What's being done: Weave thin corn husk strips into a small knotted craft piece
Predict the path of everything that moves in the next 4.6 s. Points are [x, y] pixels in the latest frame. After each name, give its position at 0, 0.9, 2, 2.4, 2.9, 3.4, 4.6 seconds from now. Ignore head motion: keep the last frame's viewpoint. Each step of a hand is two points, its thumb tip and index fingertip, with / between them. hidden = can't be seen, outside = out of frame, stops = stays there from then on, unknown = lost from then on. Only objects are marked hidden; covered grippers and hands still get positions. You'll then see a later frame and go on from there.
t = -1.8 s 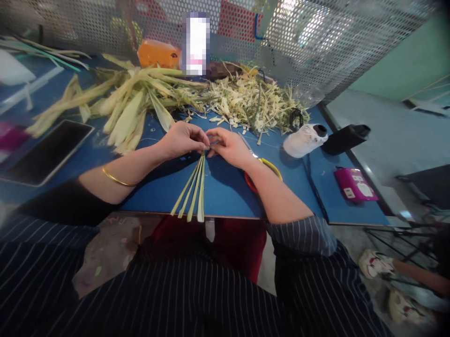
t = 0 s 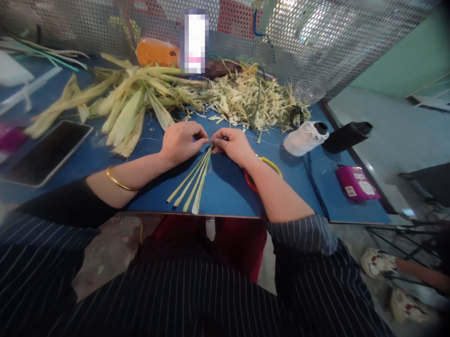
bundle of thin corn husk strips: [200, 173] [196, 173] [200, 171] [200, 170] [200, 171] [201, 169] [181, 157]
left hand: [206, 140]/[206, 142] [207, 139]/[206, 140] [206, 138]/[204, 140] [205, 137]/[203, 139] [206, 138]/[205, 139] [206, 137]/[205, 139] [205, 129]/[199, 128]
right hand: [211, 141]/[212, 143] [207, 142]/[210, 144] [211, 138]/[212, 142] [213, 136]/[212, 140] [207, 140]/[209, 142] [212, 137]/[213, 138] [223, 125]/[224, 129]

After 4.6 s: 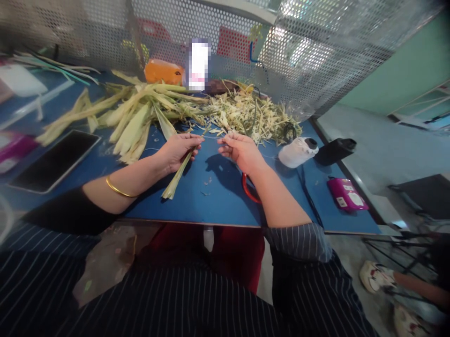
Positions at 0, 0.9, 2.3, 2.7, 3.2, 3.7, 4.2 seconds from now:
bundle of thin corn husk strips: [184, 167] [175, 166] [177, 168] [180, 171] [177, 173] [172, 171] [167, 153]
scissors with red and yellow handles: [247, 182] [251, 172] [211, 175] [238, 174] [234, 172] stops
left hand: [207, 141]/[201, 141] [202, 137]/[205, 140] [201, 143]/[202, 148] [195, 125]/[208, 149] [194, 123]/[208, 156] [209, 145]/[209, 153] [179, 106]/[189, 119]
right hand: [223, 138]/[225, 142] [258, 182]/[258, 167] [222, 154]/[202, 167] [242, 173]/[242, 165] [199, 145]/[194, 146] [211, 134]/[208, 137] [210, 141]/[219, 132]

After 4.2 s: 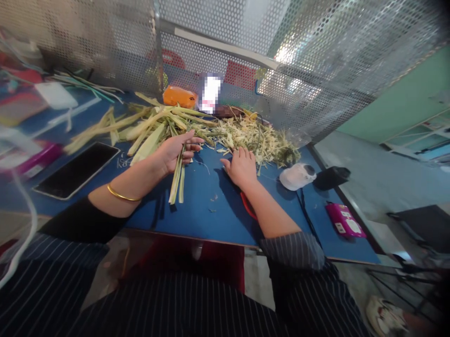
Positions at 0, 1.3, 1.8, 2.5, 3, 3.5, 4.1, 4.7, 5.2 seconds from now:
bundle of thin corn husk strips: [180, 168] [195, 177] [218, 174] [221, 160] [231, 142] [207, 163] [212, 162] [214, 169] [209, 167]
left hand: [196, 130]/[203, 141] [201, 140]/[214, 147] [201, 139]/[208, 142] [211, 172]/[216, 173] [221, 172]/[224, 178] [208, 154]/[214, 160] [216, 162]/[221, 166] [220, 173]/[223, 175] [218, 170]/[215, 177]
right hand: [219, 160]/[227, 152] [226, 153]/[226, 152] [211, 164]/[213, 170] [212, 172]/[210, 163] [227, 150]/[222, 155] [208, 179]/[205, 182] [228, 149]/[227, 157] [217, 161]/[219, 164] [214, 163]/[210, 162]

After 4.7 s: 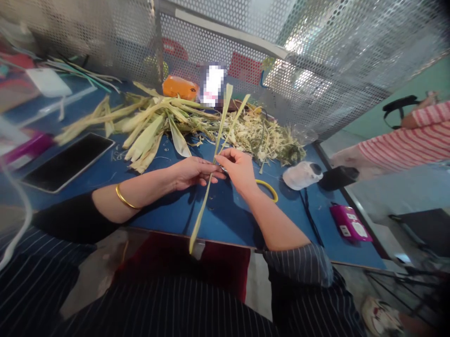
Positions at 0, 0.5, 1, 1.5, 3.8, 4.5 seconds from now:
bundle of thin corn husk strips: [214, 165] [208, 163] [208, 164] [211, 167] [210, 154] [214, 153]
left hand: [219, 169]/[222, 172] [218, 166]/[215, 173] [219, 166]/[217, 177] [219, 166]/[222, 171] [215, 154]/[219, 157] [216, 149]/[221, 153]
right hand: [216, 156]/[218, 160] [214, 158]/[210, 157] [215, 158]/[212, 159] [216, 153]/[220, 167] [213, 164]/[208, 164] [223, 148]/[226, 162]

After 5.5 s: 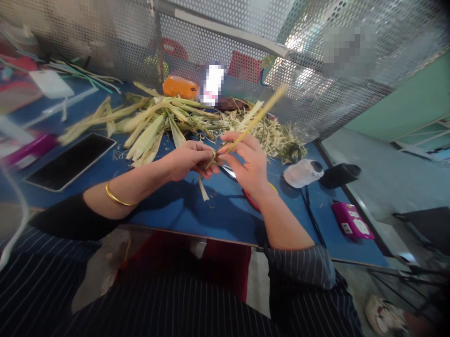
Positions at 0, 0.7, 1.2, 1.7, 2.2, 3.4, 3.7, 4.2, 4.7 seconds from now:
bundle of thin corn husk strips: [215, 156] [217, 156] [216, 155] [212, 153] [212, 153] [217, 161] [221, 170] [225, 190] [219, 169]
left hand: [218, 156]/[219, 163] [219, 155]/[220, 157] [221, 161]/[224, 157] [218, 155]/[212, 155] [216, 155]/[214, 157] [220, 165]/[216, 164] [223, 176]/[224, 175] [227, 194]/[228, 197] [223, 176]/[222, 178]
right hand: [220, 154]/[219, 155] [222, 152]/[224, 157] [221, 152]/[227, 158] [229, 151]/[223, 151] [229, 159]/[237, 170] [223, 153]/[225, 160] [220, 159]/[225, 165] [245, 133]/[240, 146] [231, 147]/[232, 143]

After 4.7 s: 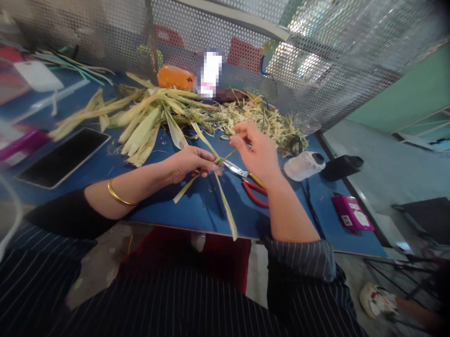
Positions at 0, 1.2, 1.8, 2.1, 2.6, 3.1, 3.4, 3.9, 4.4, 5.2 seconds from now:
bundle of thin corn husk strips: [217, 163] [211, 144] [206, 143] [206, 145] [214, 154] [212, 160] [213, 168] [218, 178] [213, 159] [211, 145]
left hand: [221, 170]/[220, 172] [215, 150]/[214, 151] [211, 143]/[212, 144] [213, 143]/[213, 144] [218, 150]/[218, 155] [220, 160]/[213, 165] [225, 176]/[218, 181] [228, 184]/[219, 190] [219, 155]/[216, 166] [215, 147]/[214, 148]
right hand: [230, 140]/[230, 136] [203, 170]/[198, 169] [208, 160]/[209, 154] [213, 158]/[219, 167] [222, 142]/[224, 150] [220, 144]/[227, 158] [213, 155]/[217, 160] [213, 152]/[219, 157] [222, 150]/[220, 156] [207, 163]/[201, 157]

